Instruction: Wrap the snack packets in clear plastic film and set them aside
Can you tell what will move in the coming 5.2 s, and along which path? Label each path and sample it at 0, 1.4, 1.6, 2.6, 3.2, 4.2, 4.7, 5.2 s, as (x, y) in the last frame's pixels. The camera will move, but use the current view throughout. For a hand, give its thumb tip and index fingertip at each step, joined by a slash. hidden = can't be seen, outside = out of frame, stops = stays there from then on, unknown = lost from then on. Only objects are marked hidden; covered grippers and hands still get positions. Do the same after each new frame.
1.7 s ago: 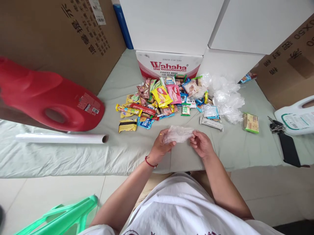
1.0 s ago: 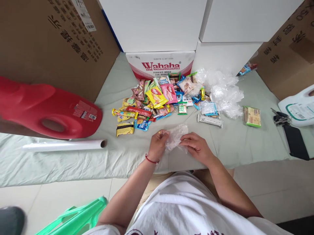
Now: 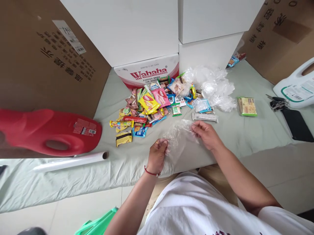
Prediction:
clear plastic film sheet: (178, 137) (179, 143) (180, 141) (173, 138) (188, 139) (175, 141) (178, 140) (181, 143)
left hand: (169, 140)/(167, 142) (169, 138)/(166, 134) (168, 137)/(165, 137) (144, 129)/(146, 132) (186, 134)/(185, 131) (152, 139)/(151, 147) (156, 136)/(153, 146) (153, 134)/(153, 139)
right hand: (191, 126)/(192, 129) (172, 130)/(173, 132) (174, 129)/(176, 132) (193, 153)/(188, 152) (191, 160)/(184, 160) (189, 125)/(190, 127) (201, 117)/(201, 118) (179, 191)/(167, 175)

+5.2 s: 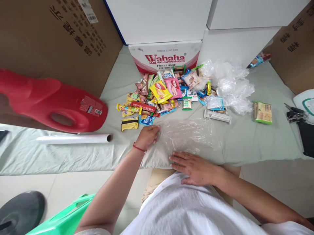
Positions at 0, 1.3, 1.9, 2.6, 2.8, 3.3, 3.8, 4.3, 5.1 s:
clear plastic film sheet: (187, 138) (189, 141) (180, 145) (182, 143) (185, 143) (183, 146) (183, 148) (182, 142) (178, 131)
yellow and pink wafer packets: (165, 91) (165, 91) (161, 90) (173, 84) (182, 103) (179, 133) (176, 137) (182, 135) (182, 135)
left hand: (161, 125)/(160, 131) (172, 129)/(171, 118) (172, 129)/(171, 118) (171, 128)/(172, 118) (171, 128)/(172, 118) (168, 127)/(171, 118) (167, 127)/(170, 118) (165, 149)/(172, 140) (152, 132)/(147, 131)
right hand: (180, 185)/(169, 167) (212, 134)/(215, 126) (159, 99)/(169, 91) (172, 94)/(181, 81) (181, 115)/(180, 97) (178, 143)/(177, 124) (181, 143)/(175, 128) (198, 170)/(193, 147) (201, 126)/(201, 128)

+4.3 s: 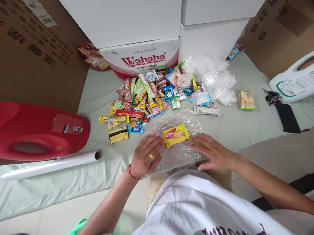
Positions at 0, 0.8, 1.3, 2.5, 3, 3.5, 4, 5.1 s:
clear plastic film sheet: (177, 144) (171, 133) (175, 133) (178, 139) (181, 138) (182, 136) (169, 135) (185, 124)
yellow and pink wafer packets: (176, 135) (176, 135) (178, 136) (175, 140) (178, 139) (178, 136) (169, 135) (184, 124)
left hand: (161, 154)/(166, 144) (144, 140)/(139, 139) (174, 143)/(180, 137) unknown
right hand: (197, 168)/(188, 146) (193, 123)/(193, 125) (168, 117)/(168, 109) (182, 162)/(171, 155) (184, 161)/(183, 160) (195, 134)/(195, 133) (175, 134)/(175, 136) (207, 137)/(201, 135)

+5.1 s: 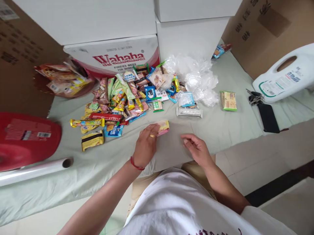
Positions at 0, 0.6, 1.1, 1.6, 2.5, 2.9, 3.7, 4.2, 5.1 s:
clear plastic film sheet: (163, 127) (223, 127) (229, 100) (230, 93) stops
yellow and pink wafer packets: (163, 127) (223, 127) (229, 100) (230, 93) stops
clear plastic film sheet: (185, 99) (185, 99) (185, 99) (185, 99) (175, 99) (158, 130) (150, 131) (155, 138) (151, 127)
left hand: (157, 134)/(162, 126) (193, 136)/(192, 133) (176, 147)/(179, 148) (167, 156)/(171, 154) (138, 151)/(143, 150) (156, 128)/(157, 130) (135, 122)/(140, 127) (149, 127)/(147, 125) (138, 124)/(140, 126)
right hand: (185, 141)/(180, 138) (219, 126)/(219, 125) (232, 97)/(236, 97) (227, 98)/(233, 90) (174, 98)/(175, 98) (153, 127)/(157, 126) (172, 126)/(173, 126) (150, 135)/(155, 133) (162, 118)/(169, 118)

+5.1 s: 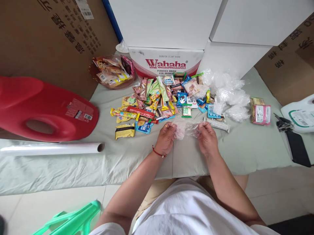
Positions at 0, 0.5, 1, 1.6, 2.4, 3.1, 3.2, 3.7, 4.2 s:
clear plastic film sheet: (185, 131) (189, 128) (189, 129) (200, 127) (197, 138) (196, 142) (195, 142) (185, 152) (187, 149)
left hand: (177, 125)/(173, 127) (175, 124)/(172, 127) (180, 126)/(185, 132) (175, 125)/(177, 134) (169, 134)/(166, 135) (182, 138)/(179, 134) (187, 141)/(180, 137) (168, 129)/(169, 136) (173, 131)/(174, 137)
right hand: (199, 124)/(201, 125) (202, 125)/(203, 127) (193, 136)/(190, 136) (203, 137)/(198, 135) (219, 135)/(217, 136) (194, 138)/(192, 139) (194, 137)/(192, 138) (207, 142)/(206, 140) (188, 145)/(188, 145)

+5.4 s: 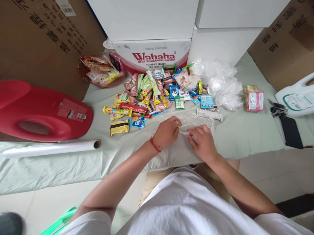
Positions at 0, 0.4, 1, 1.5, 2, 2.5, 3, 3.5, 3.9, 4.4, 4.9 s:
clear plastic film sheet: (189, 127) (187, 143) (181, 141) (180, 145) (183, 143) (185, 142) (185, 142) (185, 141) (184, 142) (178, 147) (181, 145)
small pink snack packet: (159, 108) (159, 108) (159, 108) (159, 108) (160, 108) (173, 108) (183, 106) (175, 109) stops
beige and white snack packet: (183, 78) (183, 78) (183, 78) (183, 78) (183, 78) (183, 78) (183, 78) (183, 78) (189, 74) (177, 141) (177, 139)
left hand: (178, 128)/(182, 130) (175, 125)/(176, 127) (169, 133)/(168, 122) (167, 131)/(162, 120) (170, 135)/(166, 123) (170, 136)/(166, 123) unknown
right hand: (187, 137)/(185, 132) (171, 167)/(170, 168) (191, 139)/(192, 127) (167, 119)/(162, 118) (165, 109)/(158, 101) (173, 113)/(178, 110) (180, 112)/(187, 109) (177, 86)/(185, 78) (186, 83)/(194, 73) (178, 148)/(172, 134) (176, 113)/(176, 108)

